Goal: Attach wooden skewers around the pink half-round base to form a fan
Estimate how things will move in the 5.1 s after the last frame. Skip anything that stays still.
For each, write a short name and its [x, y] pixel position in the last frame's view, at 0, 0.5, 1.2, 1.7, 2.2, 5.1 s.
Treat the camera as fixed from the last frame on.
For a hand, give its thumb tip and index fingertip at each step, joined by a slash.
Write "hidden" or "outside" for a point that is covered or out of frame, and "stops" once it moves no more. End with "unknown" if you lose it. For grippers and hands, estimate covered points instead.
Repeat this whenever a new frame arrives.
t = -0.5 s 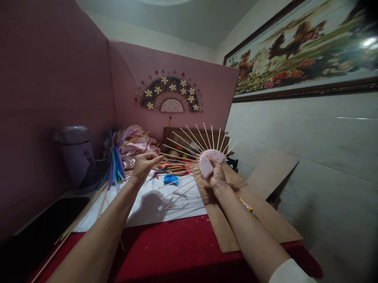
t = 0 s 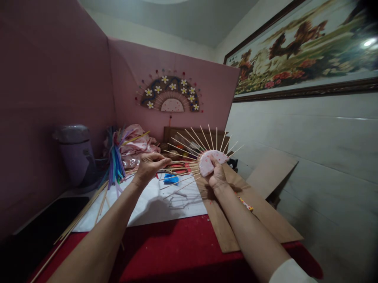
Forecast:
pink half-round base with skewers: [210, 161] [210, 161] [211, 160] [209, 160] [210, 161] [198, 166]
length of jute twine: [177, 162] [173, 159] [172, 161] [167, 157] [170, 158] [181, 175]
left hand: [171, 159]/[168, 163] [164, 156]/[161, 162] [165, 159]/[158, 166] [160, 153]/[158, 159] [161, 154]/[156, 161] [184, 172]/[185, 172]

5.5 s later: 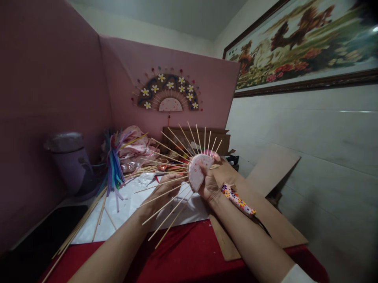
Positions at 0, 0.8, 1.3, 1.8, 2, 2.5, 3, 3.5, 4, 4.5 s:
pink half-round base with skewers: [198, 168] [205, 165] [208, 164] [208, 164] [209, 163] [208, 163] [213, 162] [221, 161] stops
length of jute twine: [181, 178] [187, 177] [190, 177] [185, 176] [177, 170] [174, 168] [173, 167] [171, 171] [169, 156] [161, 132]
left hand: [186, 179]/[186, 179] [189, 178]/[189, 180] [193, 179]/[191, 186] [185, 180]/[184, 183] [172, 170]/[168, 177] [164, 169]/[163, 172] [164, 171]/[163, 172] [158, 173]/[154, 179] [147, 151]/[145, 152] [142, 110]/[138, 118]
right hand: [198, 164]/[196, 161] [207, 160]/[202, 159] [211, 158]/[205, 157] [210, 158]/[206, 158] [211, 157]/[206, 157] [210, 158]/[206, 158] [215, 157]/[211, 156] [225, 156]/[219, 155] stops

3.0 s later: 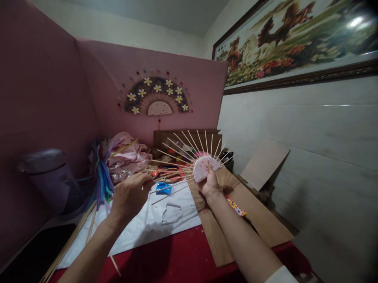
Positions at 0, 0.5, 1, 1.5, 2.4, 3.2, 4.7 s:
pink half-round base with skewers: [204, 167] [212, 165] stops
length of jute twine: [162, 178] [161, 180] [157, 167] [148, 142] [160, 188] [183, 187] [183, 190]
left hand: [153, 182]/[153, 183] [148, 185]/[145, 190] [134, 164]/[133, 164] [126, 121]/[123, 129] [151, 179]/[151, 182] [182, 177]/[184, 173] [141, 173]/[142, 173]
right hand: [206, 161]/[202, 161] [216, 160]/[210, 159] [215, 160]/[208, 158] [216, 160]/[211, 158] [216, 161]/[210, 159] [218, 160]/[213, 160] [214, 161]/[209, 160]

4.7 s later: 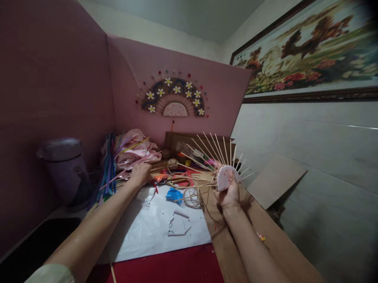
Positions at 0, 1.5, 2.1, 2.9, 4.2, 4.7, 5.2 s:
pink half-round base with skewers: [227, 177] [217, 177] [213, 178] hidden [207, 181] [205, 183] [204, 183]
length of jute twine: [193, 197] [200, 199] [193, 199] [184, 199] [188, 203] [187, 206] [187, 206]
left hand: [150, 172]/[150, 172] [202, 199]/[206, 193] [197, 199]/[198, 194] [171, 176]/[168, 182] [197, 192]/[192, 202] [196, 194]/[189, 201] [195, 194]/[194, 187]
right hand: [230, 171]/[224, 169] [221, 172]/[215, 170] [217, 172]/[211, 171] unknown

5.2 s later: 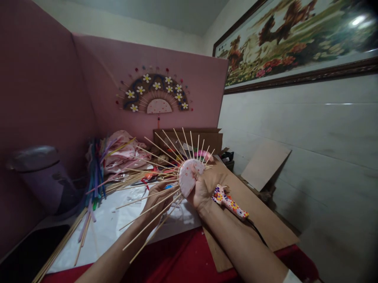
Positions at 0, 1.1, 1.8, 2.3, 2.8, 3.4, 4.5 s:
pink half-round base with skewers: [190, 174] [191, 171] [191, 171] [191, 171] [192, 171] [191, 171] [198, 168]
left hand: [179, 185]/[179, 179] [177, 185]/[174, 189] [182, 188]/[180, 193] [181, 190]/[183, 191] [179, 190]/[183, 191] [178, 192]/[181, 180] unknown

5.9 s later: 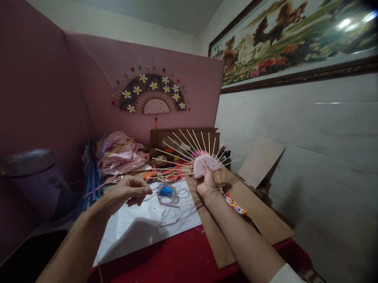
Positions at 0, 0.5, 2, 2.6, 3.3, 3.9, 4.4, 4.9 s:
pink half-round base with skewers: [205, 165] [204, 165] [193, 171] [192, 171] [192, 171] [191, 172] [193, 171] [195, 170]
length of jute twine: [167, 194] [169, 195] [181, 200] stops
left hand: [151, 188]/[150, 194] [164, 201]/[159, 206] [185, 190]/[182, 194] [182, 190]/[178, 178] [182, 192]/[179, 180] [183, 191]/[179, 180] [184, 190]/[185, 187] [181, 188]/[181, 190]
right hand: [202, 161]/[200, 160] [202, 161]/[199, 160] [191, 165]/[185, 167] [191, 166]/[185, 167] [190, 167]/[184, 167] [189, 167]/[184, 168] [191, 167]/[186, 168] [195, 166]/[189, 169]

